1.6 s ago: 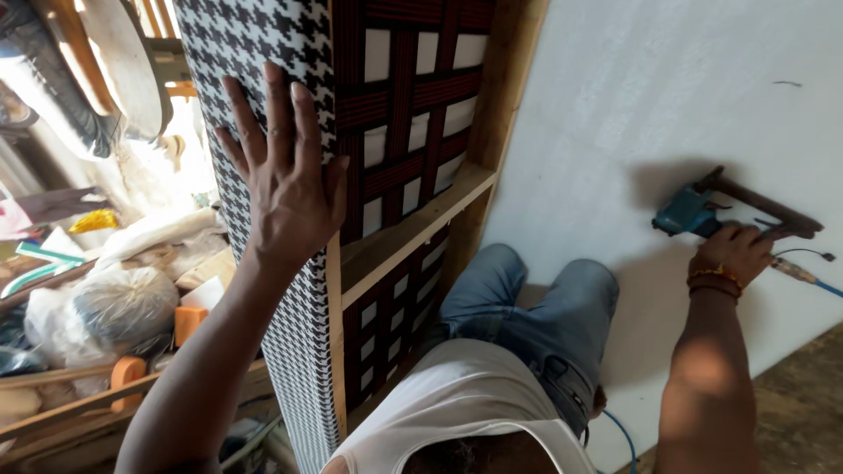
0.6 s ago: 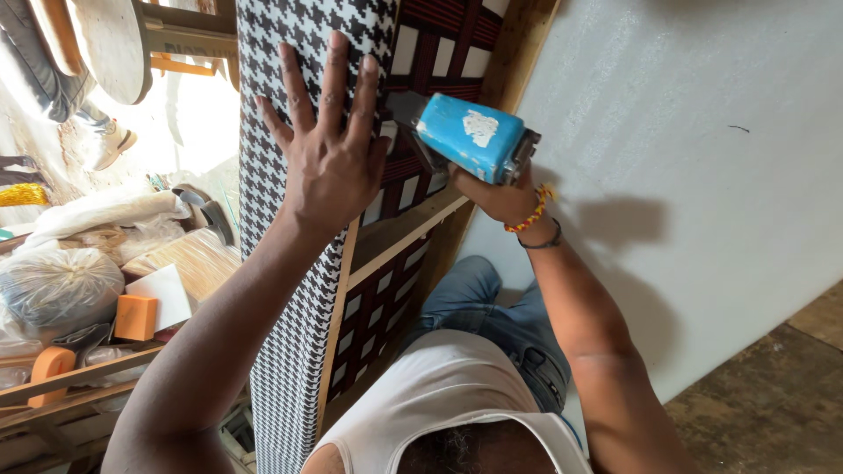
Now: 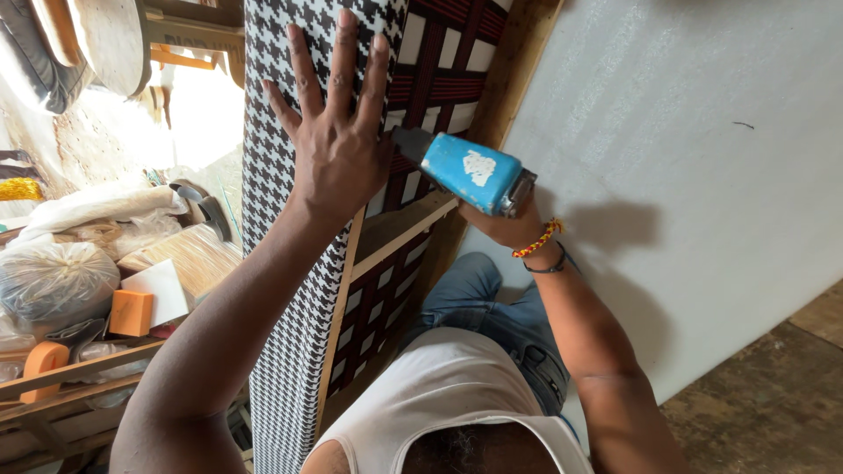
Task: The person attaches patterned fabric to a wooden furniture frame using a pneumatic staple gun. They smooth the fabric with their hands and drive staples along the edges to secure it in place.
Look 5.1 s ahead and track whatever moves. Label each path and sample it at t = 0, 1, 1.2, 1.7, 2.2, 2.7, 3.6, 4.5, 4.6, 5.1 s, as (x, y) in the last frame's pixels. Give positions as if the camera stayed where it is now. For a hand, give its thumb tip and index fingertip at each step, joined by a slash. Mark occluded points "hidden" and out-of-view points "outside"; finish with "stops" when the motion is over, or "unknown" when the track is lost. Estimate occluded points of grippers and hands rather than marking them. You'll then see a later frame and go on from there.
blue pneumatic staple gun: (468, 174) (646, 251) (635, 262) (662, 269) stops
black and white houndstooth fabric: (292, 230) (292, 230) (292, 230) (292, 230) (329, 260) (341, 245) (366, 225) (307, 274) (301, 285) (262, 284)
left hand: (377, 127)/(376, 49) (372, 79)/(394, 23) (383, 75)/(391, 14) (431, 59)/outside (299, 93)/(333, 53) (325, 60)/(337, 2) (280, 24)/outside (354, 70)/outside (376, 107)/(353, 35) (384, 163)/(392, 108)
right hand: (465, 200)/(460, 189) (633, 257)/(647, 241) (617, 255)/(630, 247) (458, 161)/(460, 151) (451, 120)/(451, 124) (512, 59)/(496, 93) (531, 70)/(513, 89) (469, 97)/(450, 108) (464, 99)/(447, 118) (422, 123)/(401, 125)

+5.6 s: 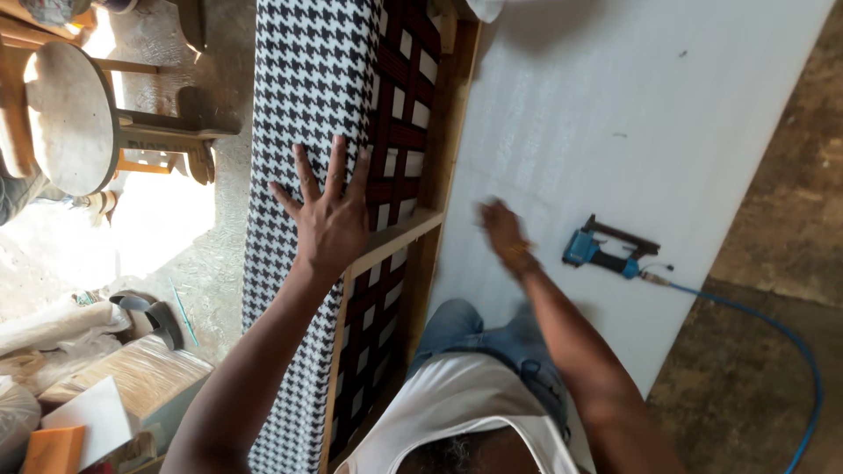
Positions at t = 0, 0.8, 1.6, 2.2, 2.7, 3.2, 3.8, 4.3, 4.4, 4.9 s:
blue pneumatic staple gun: (607, 250) (588, 245) (422, 190) (429, 217) (567, 274) (559, 297) (567, 389) (546, 404) (546, 400) (552, 391)
left hand: (358, 200)/(367, 155) (340, 213)/(347, 165) (347, 199)/(345, 152) (334, 207)/(344, 153) (379, 188)/(355, 127) (515, 323)/(534, 312) (479, 434)/(482, 397) (483, 422)/(479, 416) (485, 418)/(480, 411) (488, 409)/(483, 407)
right hand: (470, 198)/(472, 198) (576, 260)/(586, 247) (412, 221)/(410, 210) (431, 241)/(434, 212) (569, 304)/(570, 263) (587, 304)/(549, 285) (601, 399)/(552, 375) outside outside outside

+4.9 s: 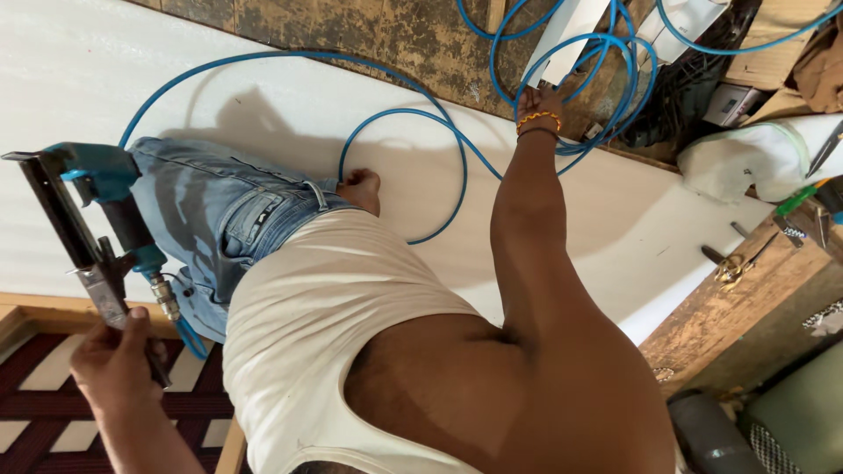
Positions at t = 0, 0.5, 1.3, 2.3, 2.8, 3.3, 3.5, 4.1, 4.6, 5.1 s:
blue pneumatic staple gun: (99, 217) (107, 220) (123, 211) (141, 206) (142, 209) (146, 218) (116, 216) (12, 280) outside outside
strip of metal staples: hidden hidden (530, 111) (553, 104) (557, 93) (513, 70) (230, 52) (30, 208) outside outside
left hand: (144, 312)/(142, 318) (151, 302)/(150, 312) (175, 300)/(175, 310) (188, 302)/(183, 316) (189, 304)/(184, 318) (201, 281)/(197, 294) (197, 276)/(193, 290) (173, 285)/(185, 296) (92, 296)/(118, 276) outside
right hand: (554, 60)/(544, 66) (551, 80)/(553, 74) (535, 112)/(533, 113) (554, 101)/(561, 104) (557, 84)/(563, 79) (503, 61)/(508, 47) (242, 58)/(240, 35) outside outside/(18, 163) outside

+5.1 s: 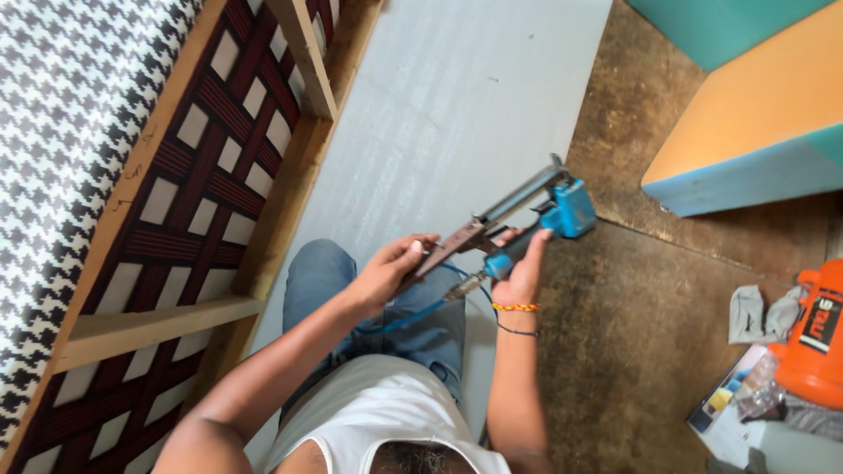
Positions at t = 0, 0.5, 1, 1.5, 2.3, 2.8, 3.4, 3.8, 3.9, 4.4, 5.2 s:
blue pneumatic staple gun: (524, 221) (503, 216) (570, 195) (495, 142) (457, 183) stops
black and white houndstooth fabric: (72, 145) (72, 145) (72, 145) (72, 145) (246, 4) outside outside outside outside outside outside
left hand: (415, 241)/(433, 238) (452, 201)/(474, 207) (503, 171)/(514, 178) outside outside outside outside outside outside outside outside
right hand: (550, 234)/(522, 234) (518, 234)/(502, 228) (577, 227)/(574, 210) (507, 168)/(511, 150) (386, 0)/(380, 9) outside outside outside outside outside outside

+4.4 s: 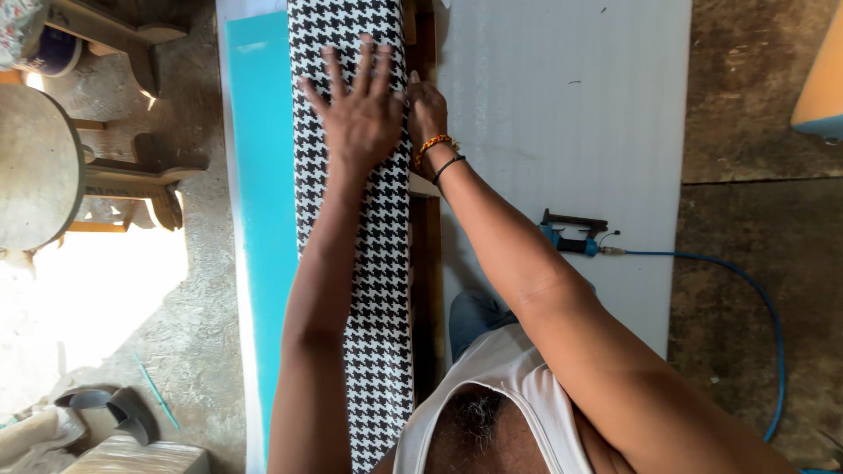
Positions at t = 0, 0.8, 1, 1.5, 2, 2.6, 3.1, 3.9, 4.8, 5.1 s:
blue pneumatic staple gun: (570, 234) (570, 234) (570, 234) (568, 221) (542, 202) (439, 107) (440, 134) (580, 179) (595, 238) (595, 238)
black and white houndstooth fabric: (369, 224) (378, 181) (409, 171) stops
left hand: (397, 94)/(382, 53) (398, 86)/(391, 52) (379, 109)/(387, 72) (370, 126)/(375, 89) (371, 132)/(353, 82) (378, 135)/(358, 87) (371, 147)/(356, 83) (380, 138)/(353, 81) (363, 151)/(354, 161) unknown
right hand: (413, 60)/(399, 83) (394, 90)/(379, 107) (414, 127)/(405, 136) (545, 242)/(551, 219) (530, 224)/(538, 212) (431, 146)/(426, 143) (431, 170)/(426, 149) (582, 199)/(578, 181) (502, 236)/(502, 232) (418, 142)/(411, 150)

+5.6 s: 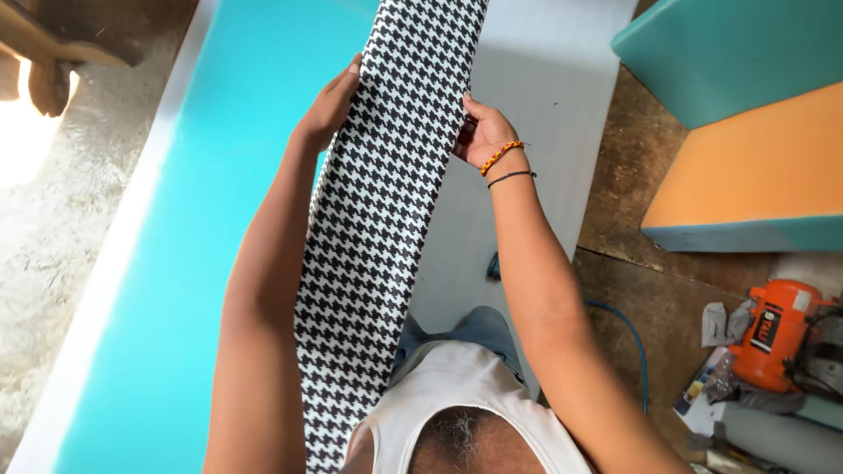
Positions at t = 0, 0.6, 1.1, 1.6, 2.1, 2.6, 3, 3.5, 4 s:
black and white houndstooth fabric: (382, 211) (387, 205) (380, 211) (383, 207) (389, 201) (390, 206) (393, 176) (382, 194) (376, 200)
left hand: (357, 68)/(359, 54) (374, 59)/(370, 30) outside (377, 21)/outside (392, 33)/(386, 3) (466, 110)/(461, 98) (454, 114)/(464, 83) (415, 133)/(431, 66) (409, 144)/(422, 70)
right hand: (466, 96)/(457, 102) (487, 85)/(475, 112) (476, 96)/(465, 123) (479, 103)/(459, 111) (475, 104)/(456, 112) (445, 152)/(430, 161) (465, 110)/(454, 112) (395, 112)/(393, 112) (381, 119)/(373, 117)

